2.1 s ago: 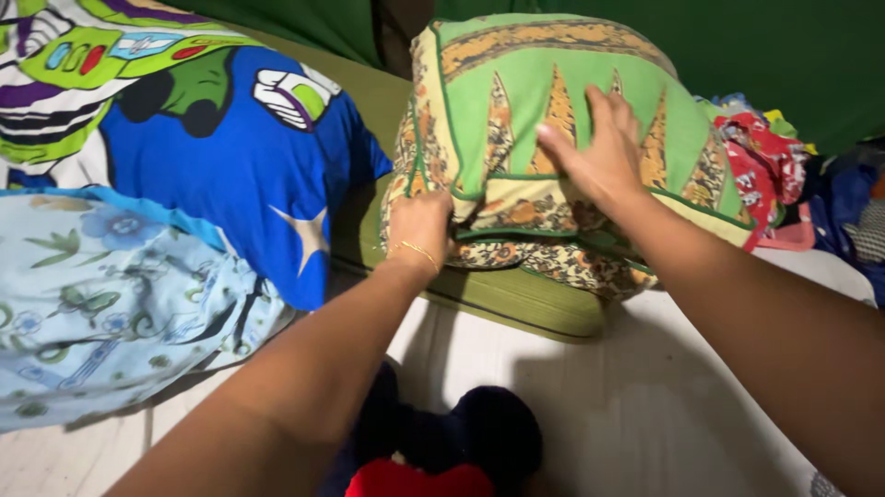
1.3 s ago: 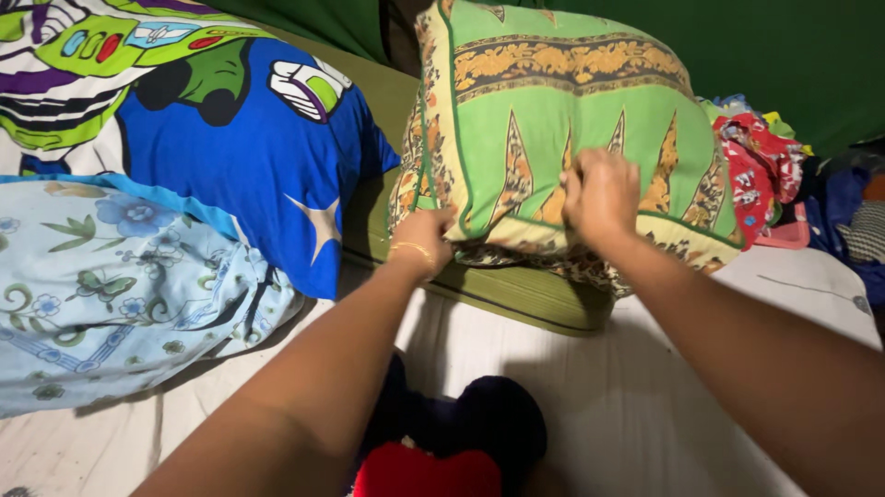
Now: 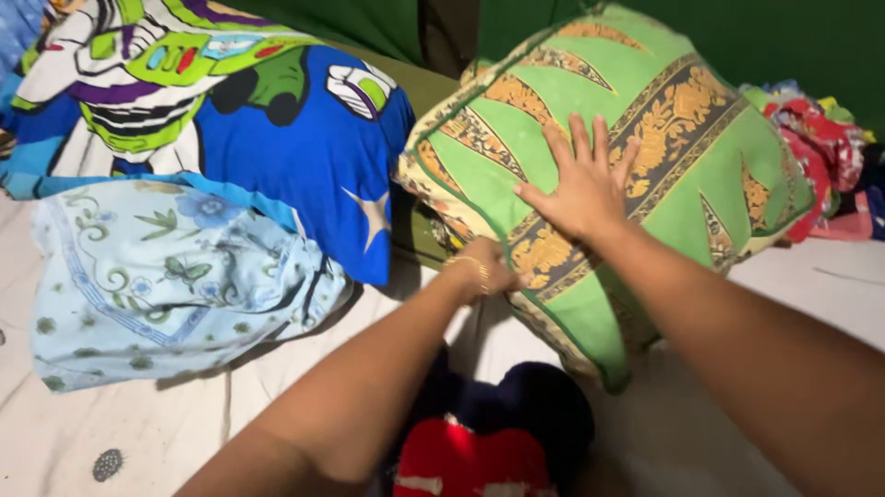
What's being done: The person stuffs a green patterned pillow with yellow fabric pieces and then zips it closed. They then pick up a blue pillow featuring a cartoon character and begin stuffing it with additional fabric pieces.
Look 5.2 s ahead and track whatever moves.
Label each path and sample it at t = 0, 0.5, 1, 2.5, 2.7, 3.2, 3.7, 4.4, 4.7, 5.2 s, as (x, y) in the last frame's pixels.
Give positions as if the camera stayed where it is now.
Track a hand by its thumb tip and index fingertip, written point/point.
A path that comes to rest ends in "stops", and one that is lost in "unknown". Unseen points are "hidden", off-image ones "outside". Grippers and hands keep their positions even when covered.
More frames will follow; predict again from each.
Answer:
green patterned pillow: (606, 179) (633, 211) (637, 218) (633, 231) (635, 230) (619, 215) (608, 215) (605, 212) (606, 214) (614, 215)
yellow fabric: hidden hidden hidden hidden hidden hidden hidden (427, 204) (427, 204) (451, 220)
left hand: (528, 286)/(511, 272) (435, 171)/(434, 183) (473, 192)/(465, 158) (410, 206)/(405, 213) (417, 205)/(407, 215) (435, 226)/(422, 217) (425, 249)/(417, 239) (406, 238)/(395, 234) (396, 240)/(401, 235) (455, 264)/(431, 245)
right hand: (518, 193)/(551, 124) (578, 257)/(603, 202) (561, 191)/(590, 160) (444, 222)/(446, 196) (417, 233)/(412, 210) (415, 208)/(422, 197) (469, 139)/(479, 133) (484, 220)/(465, 218) (485, 222)/(466, 222) (506, 242)/(492, 241)

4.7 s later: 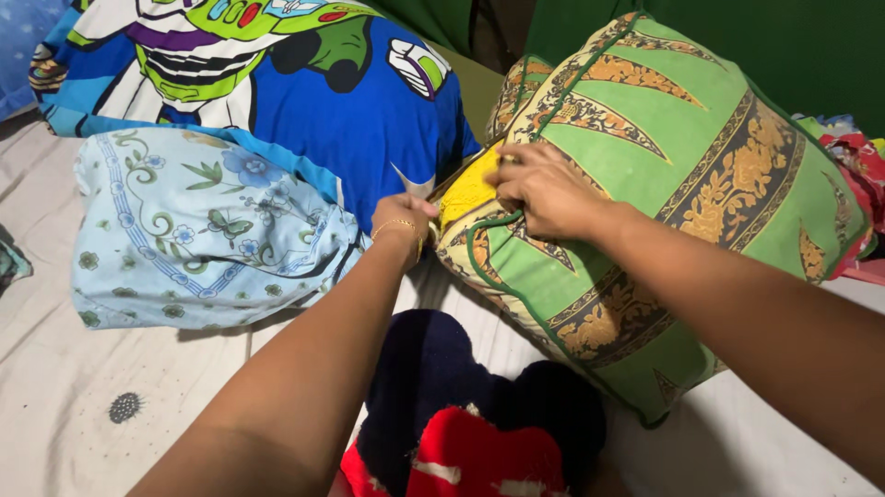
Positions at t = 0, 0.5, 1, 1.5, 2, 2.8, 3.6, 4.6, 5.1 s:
green patterned pillow: (655, 210) (665, 212) (663, 218) (675, 223) (666, 216) (657, 215) (666, 221) (673, 218) (675, 221)
yellow fabric: (472, 184) (494, 200) (496, 192) (498, 195) (503, 205) (526, 196) (523, 195) stops
left hand: (424, 216)/(429, 211) (487, 246)/(460, 225) (462, 192)/(448, 199) (465, 190)/(475, 202) (463, 217)/(471, 193) (450, 210)/(457, 178) (456, 214)/(464, 174) (462, 222)/(459, 176) (465, 225)/(460, 182)
right hand: (530, 206)/(511, 203) (551, 228)/(537, 226) (562, 220)/(552, 217) (535, 215)/(549, 207) (543, 217)/(504, 209) (564, 225)/(543, 197) (566, 220)/(543, 190) (563, 213)/(540, 184) (564, 213)/(536, 188)

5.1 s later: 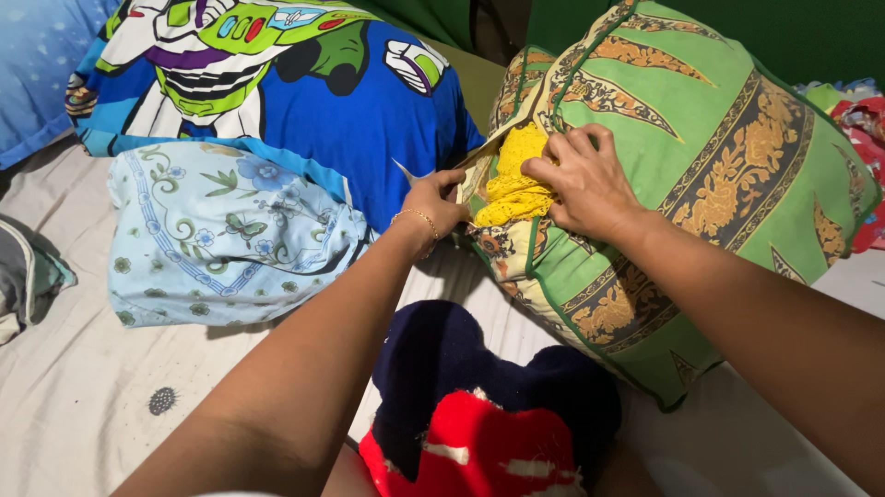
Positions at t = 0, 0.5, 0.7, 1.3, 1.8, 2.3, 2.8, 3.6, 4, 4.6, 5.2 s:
yellow fabric: (516, 179) (517, 178) (518, 179) (522, 175) (550, 157) (570, 158) (542, 168) (508, 165) hidden hidden hidden
left hand: (468, 214)/(462, 174) (473, 218)/(460, 172) (474, 219)/(460, 171) (477, 215)/(464, 164) (505, 196)/(491, 140) (505, 179)/(507, 133) (486, 184)/(482, 143) (498, 179)/(472, 167) (495, 170)/(494, 168) (491, 127)/(487, 118) (489, 128)/(493, 119)
right hand: (558, 195)/(529, 172) (557, 196)/(515, 166) (557, 197)/(520, 167) (565, 191)/(527, 162) (599, 172)/(566, 147) (619, 184)/(594, 154) (587, 191)/(571, 138) (558, 160)/(563, 154) (508, 137)/(510, 135) (539, 121)/(529, 102) (530, 120)/(515, 109)

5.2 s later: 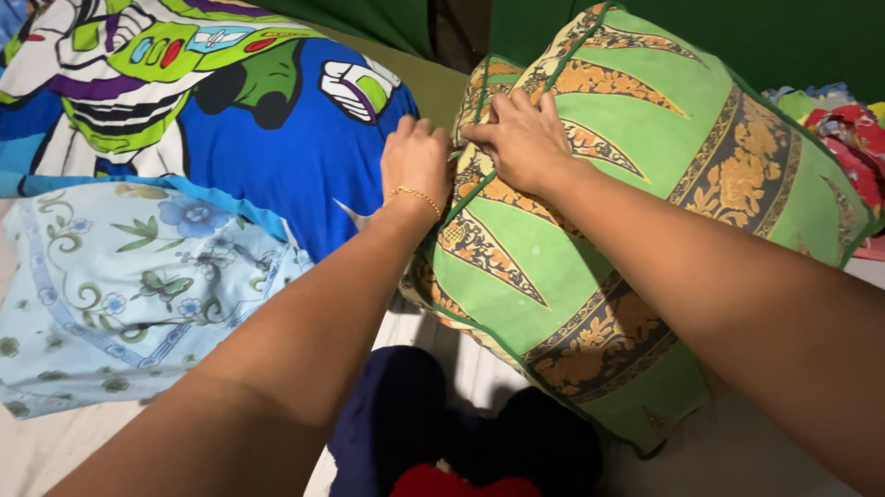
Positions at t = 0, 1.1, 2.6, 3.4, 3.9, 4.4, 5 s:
green patterned pillow: (644, 224) (639, 221) (622, 222) (635, 229) (635, 233) (638, 228) (629, 225)
left hand: (440, 160)/(444, 149) (447, 159)/(441, 152) (404, 215)/(407, 221) (397, 211)/(406, 219) (390, 207)/(403, 212) (427, 229)/(428, 223) (436, 186)/(424, 175)
right hand: (485, 149)/(468, 136) (463, 166)/(464, 152) (477, 142)/(469, 136) (419, 226)/(419, 200) (408, 226)/(414, 211) (452, 166)/(465, 165) (440, 179)/(440, 174)

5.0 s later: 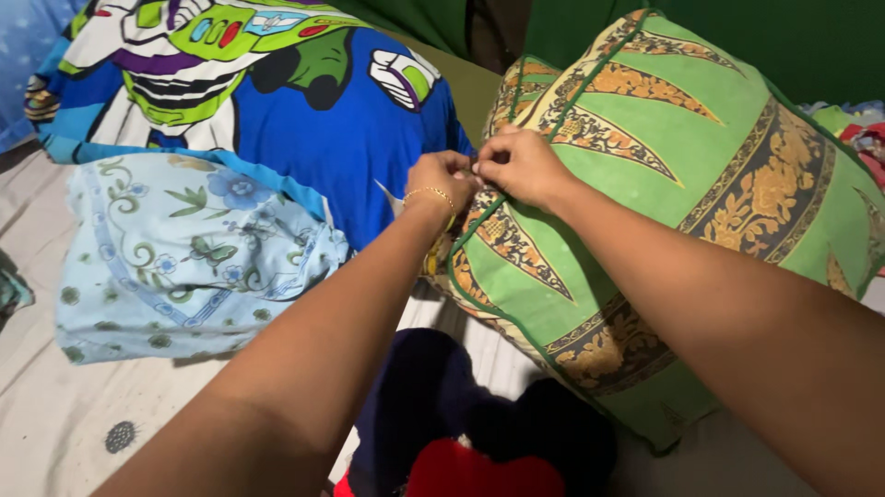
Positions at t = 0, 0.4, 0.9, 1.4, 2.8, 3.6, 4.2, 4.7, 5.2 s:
green patterned pillow: (664, 224) (666, 225) (659, 225) (673, 231) (670, 233) (673, 231) (683, 232) (664, 235) (688, 239)
left hand: (475, 177)/(464, 166) (469, 175)/(459, 167) (443, 209)/(440, 205) (441, 206)/(436, 203) (459, 235)/(462, 224) (473, 195)/(461, 188) (486, 168)/(475, 166) (425, 236)/(419, 235) (441, 226)/(442, 207)
right hand: (481, 170)/(481, 165) (489, 173)/(476, 164) (489, 165)/(482, 163) (486, 182)/(477, 169) (457, 187)/(467, 185) (489, 156)/(497, 167) (500, 169)/(490, 161) (502, 157)/(496, 155) (531, 168)/(531, 148)

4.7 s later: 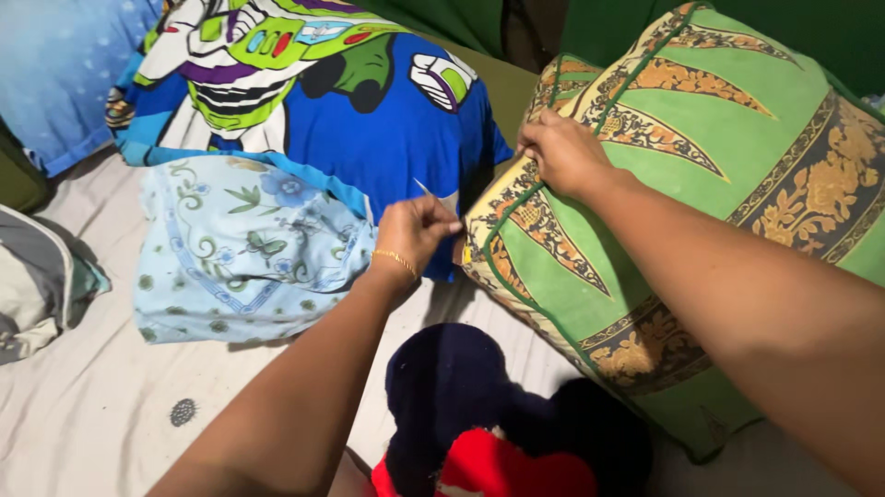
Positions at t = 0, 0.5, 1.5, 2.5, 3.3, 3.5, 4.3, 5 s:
green patterned pillow: (694, 224) (718, 228) (710, 247) (743, 94) (727, 107) (741, 126) (684, 124) (684, 124)
left hand: (455, 225)/(449, 225) (470, 216)/(471, 198) (638, 205)/(609, 169) (679, 36)/(645, 13) (652, 116)/(602, 85) (585, 118)/(544, 75) (388, 169)/(315, 139) (254, 255)/(166, 227)
right hand: (530, 149)/(524, 148) (558, 159)/(559, 139) (802, 224)/(850, 221) outside (718, 74)/(743, 40) (681, 83)/(708, 44) (485, 156)/(491, 83) (454, 176)/(481, 146)

